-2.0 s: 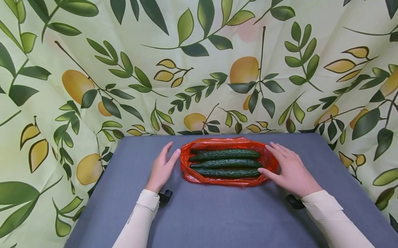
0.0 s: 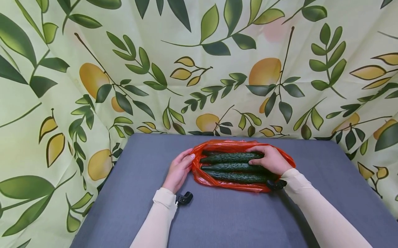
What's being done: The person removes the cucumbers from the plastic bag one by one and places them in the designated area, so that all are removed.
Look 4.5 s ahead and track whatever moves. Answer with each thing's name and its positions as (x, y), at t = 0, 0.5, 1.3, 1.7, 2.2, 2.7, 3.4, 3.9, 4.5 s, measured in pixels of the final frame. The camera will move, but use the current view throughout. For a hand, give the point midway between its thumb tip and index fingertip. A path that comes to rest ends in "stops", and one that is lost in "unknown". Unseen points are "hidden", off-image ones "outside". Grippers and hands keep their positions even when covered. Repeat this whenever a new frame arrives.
curved green cucumber: (236, 158) (236, 157) (243, 163) (248, 177) (242, 199) (238, 202) (238, 198) (239, 194) (239, 194)
right hand: (250, 158) (250, 157) (261, 164) (269, 180) (262, 202) (256, 204) (255, 198) (263, 186) (258, 176)

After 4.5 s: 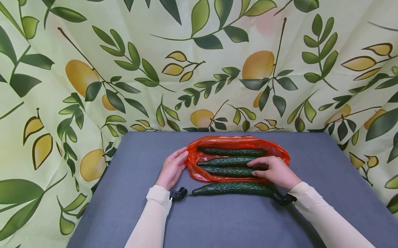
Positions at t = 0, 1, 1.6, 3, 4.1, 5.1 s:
long green cucumber: (236, 172) (235, 171) (236, 170) (253, 180) (236, 208) (236, 209)
right hand: (253, 171) (250, 173) (250, 170) (278, 184) (257, 212) (250, 169)

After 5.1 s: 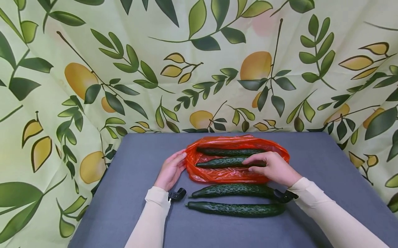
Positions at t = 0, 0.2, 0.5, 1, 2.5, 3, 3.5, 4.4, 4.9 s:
bumpy green cucumber: (233, 163) (233, 163) (232, 162) (232, 162) (232, 163) (233, 160) (241, 160) (237, 189) (233, 198)
right hand: (249, 169) (248, 164) (249, 160) (248, 160) (247, 162) (249, 159) (260, 162) (255, 189) (252, 198)

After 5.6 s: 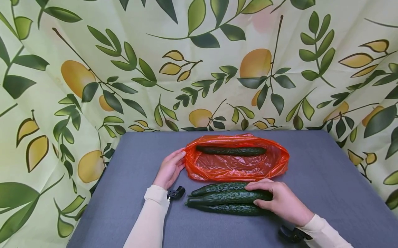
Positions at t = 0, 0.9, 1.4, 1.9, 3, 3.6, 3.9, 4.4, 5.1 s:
slender dark green cucumber: (231, 151) (231, 151) (231, 151) (231, 151) (230, 150) (230, 151) (230, 151) (233, 154) (245, 162)
right hand: (251, 197) (249, 192) (250, 160) (249, 151) (247, 151) (245, 152) (246, 152) (253, 155) (267, 165)

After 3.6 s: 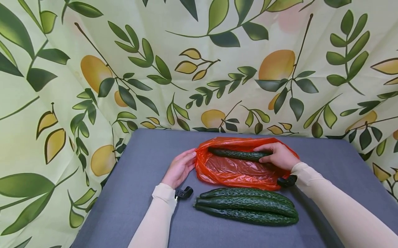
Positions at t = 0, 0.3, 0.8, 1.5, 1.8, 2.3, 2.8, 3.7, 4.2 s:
slender dark green cucumber: (243, 155) (243, 155) (247, 159) (260, 169) (260, 175) (259, 193) (258, 207) (250, 227) (249, 228)
right hand: (259, 157) (259, 157) (267, 161) (283, 173) (283, 179) (283, 197) (284, 212) (274, 233) (274, 235)

